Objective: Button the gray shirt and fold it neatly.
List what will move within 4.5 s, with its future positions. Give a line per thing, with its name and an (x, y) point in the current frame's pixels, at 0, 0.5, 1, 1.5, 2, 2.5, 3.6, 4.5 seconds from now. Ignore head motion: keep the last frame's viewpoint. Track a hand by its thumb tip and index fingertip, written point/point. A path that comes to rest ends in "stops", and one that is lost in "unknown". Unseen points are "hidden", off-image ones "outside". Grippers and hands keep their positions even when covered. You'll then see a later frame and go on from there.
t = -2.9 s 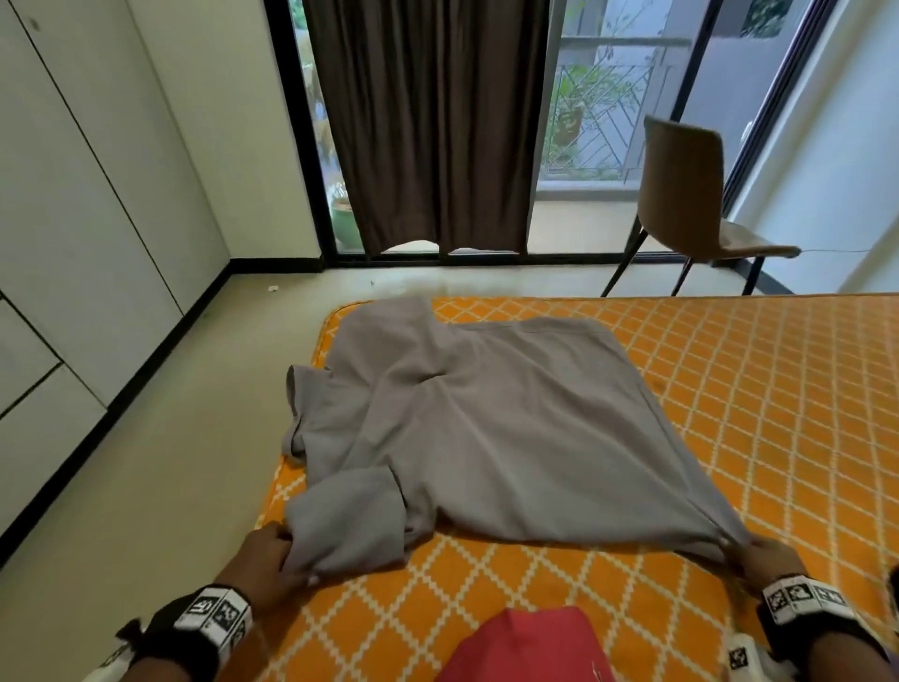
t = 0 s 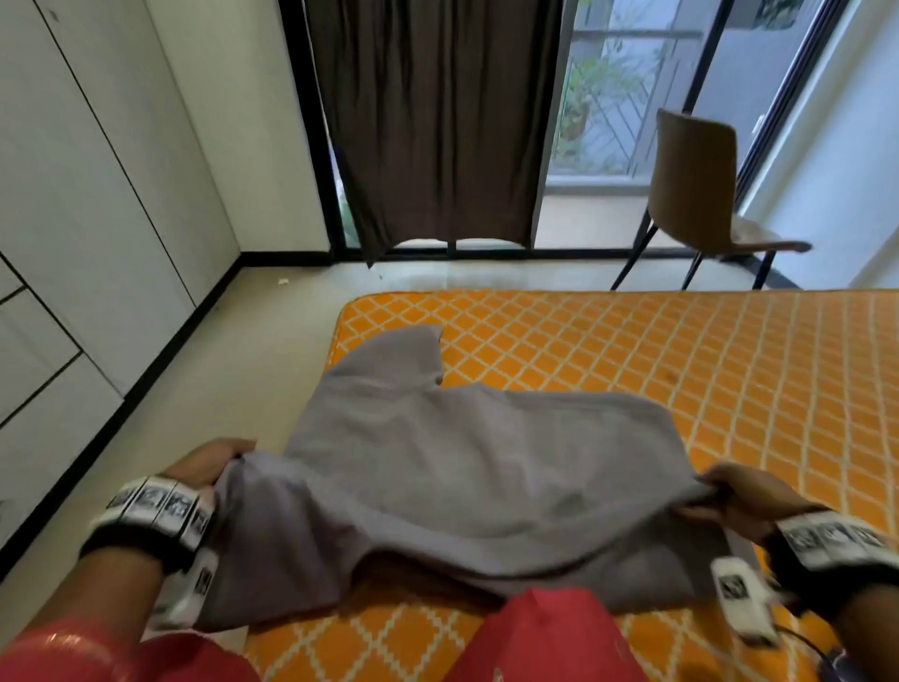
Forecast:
gray shirt: (485, 478) (519, 211) (514, 421) (513, 431) (506, 470) (499, 459) (503, 439) (452, 430)
left hand: (267, 445)/(278, 472) (249, 201)/(269, 196) (319, 513)/(295, 523) (273, 470)/(266, 479) (248, 591)/(230, 544) (241, 566)/(249, 574) (273, 499)/(261, 513) (311, 436)/(316, 452)

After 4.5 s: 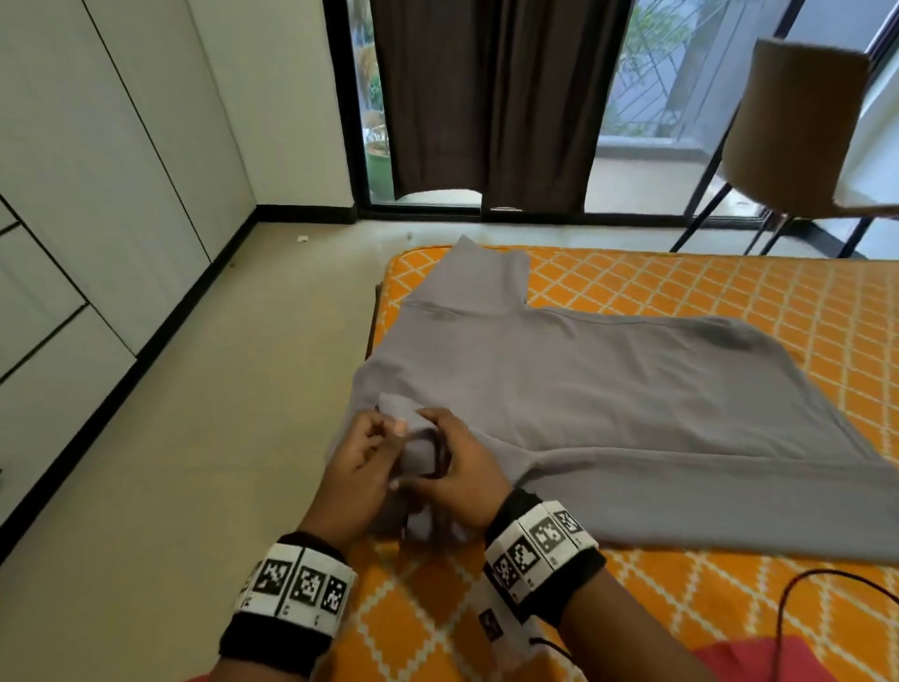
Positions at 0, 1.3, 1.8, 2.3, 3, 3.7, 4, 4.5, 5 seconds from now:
gray shirt: (590, 415) (594, 403) (596, 406) (596, 411) (592, 413) (600, 427) (602, 427) (574, 423) (603, 429)
left hand: (401, 415)/(403, 436) (373, 477)/(357, 476) (364, 455)/(351, 476) (356, 455)/(344, 454) (352, 465)/(366, 466) (398, 491)/(396, 444) (458, 500)/(424, 442) (470, 496)/(411, 436) (547, 569)/(494, 467)
right hand: (394, 481)/(413, 423) (531, 473)/(554, 423) (550, 450)/(537, 430) (532, 466)/(520, 397) (467, 539)/(474, 436) (468, 552)/(476, 459) (506, 454)/(508, 429) (551, 429)/(579, 385) (711, 568)/(697, 482)

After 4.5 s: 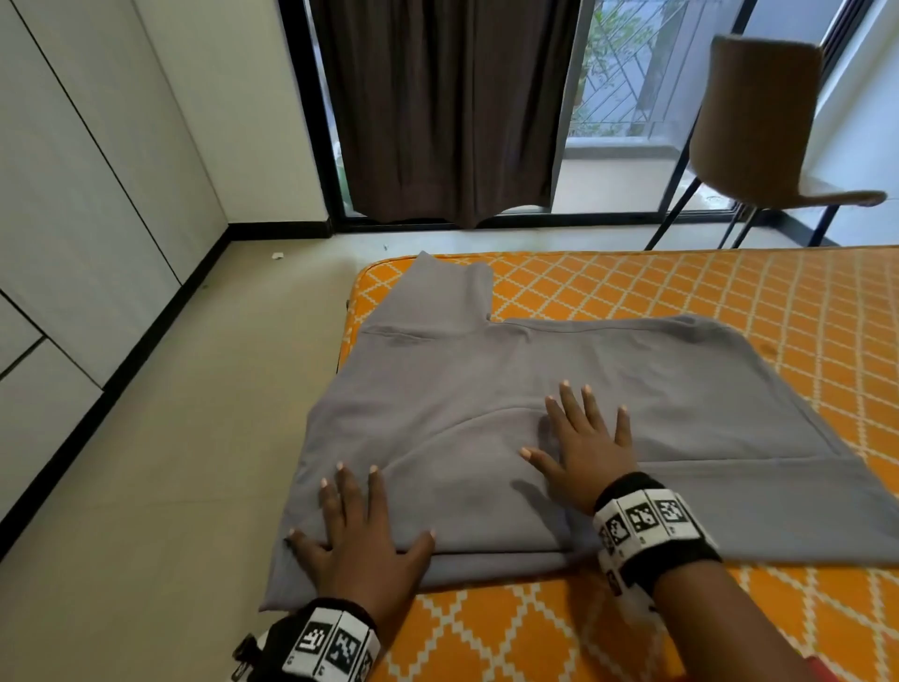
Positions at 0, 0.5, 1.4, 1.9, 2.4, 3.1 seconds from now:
gray shirt: (541, 436) (572, 440) (582, 447) (616, 494) (614, 499) (532, 486)
left hand: (435, 522)/(373, 461) (518, 596)/(461, 488) (366, 679)/(413, 535) (432, 672)/(464, 585) outside/(452, 584) (410, 530)/(348, 451)
right hand: (518, 445)/(546, 395) (689, 580)/(672, 488) (848, 542)/(841, 473) outside outside (524, 354)/(511, 314)

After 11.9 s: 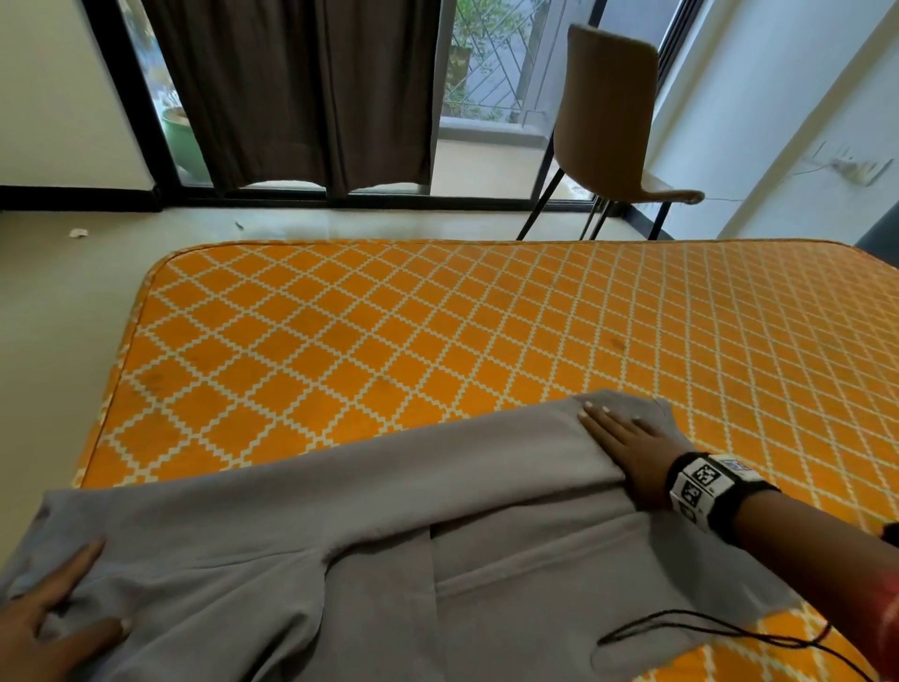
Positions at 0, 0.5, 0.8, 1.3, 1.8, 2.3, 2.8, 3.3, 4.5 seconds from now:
gray shirt: hidden hidden (411, 558) (418, 579) (403, 637) (389, 626) (370, 640) (388, 635) (439, 591)

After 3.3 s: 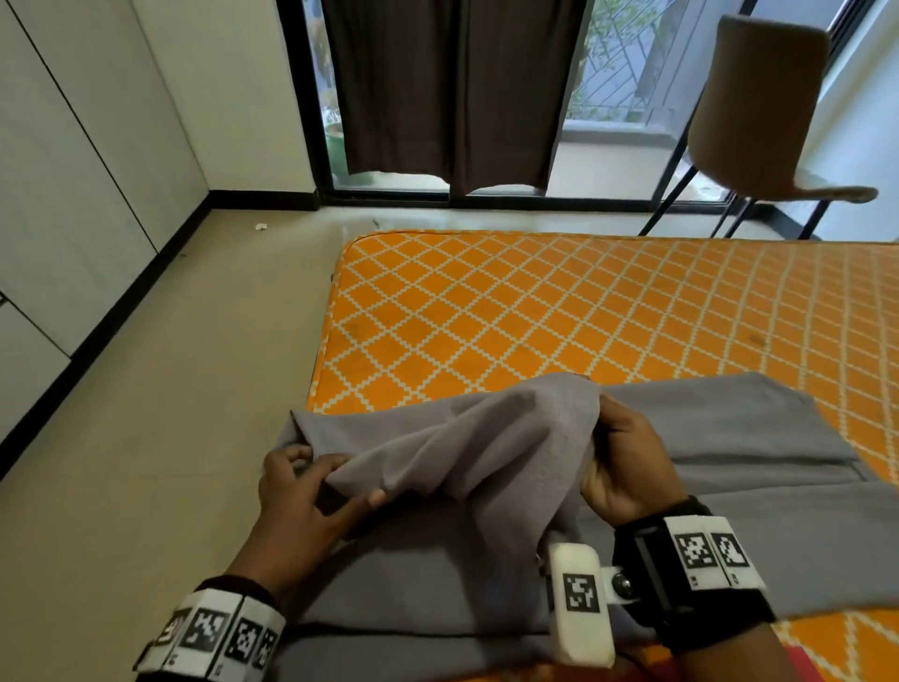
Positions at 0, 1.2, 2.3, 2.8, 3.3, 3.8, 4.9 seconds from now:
gray shirt: (562, 506) (587, 504) (571, 504) (565, 508) (565, 505) (579, 489) (605, 503)
left hand: (376, 501)/(363, 478) (368, 516)/(342, 461) (335, 467)/(326, 451) (318, 487)/(318, 472) (303, 442)/(306, 451) (425, 454)/(427, 452) (433, 472)/(372, 459)
right hand: (572, 376)/(547, 376) (566, 413)/(582, 393) (586, 445)/(565, 399) (567, 463)/(610, 410) (622, 452)/(621, 417) (481, 458)/(469, 422) (501, 442)/(527, 400)

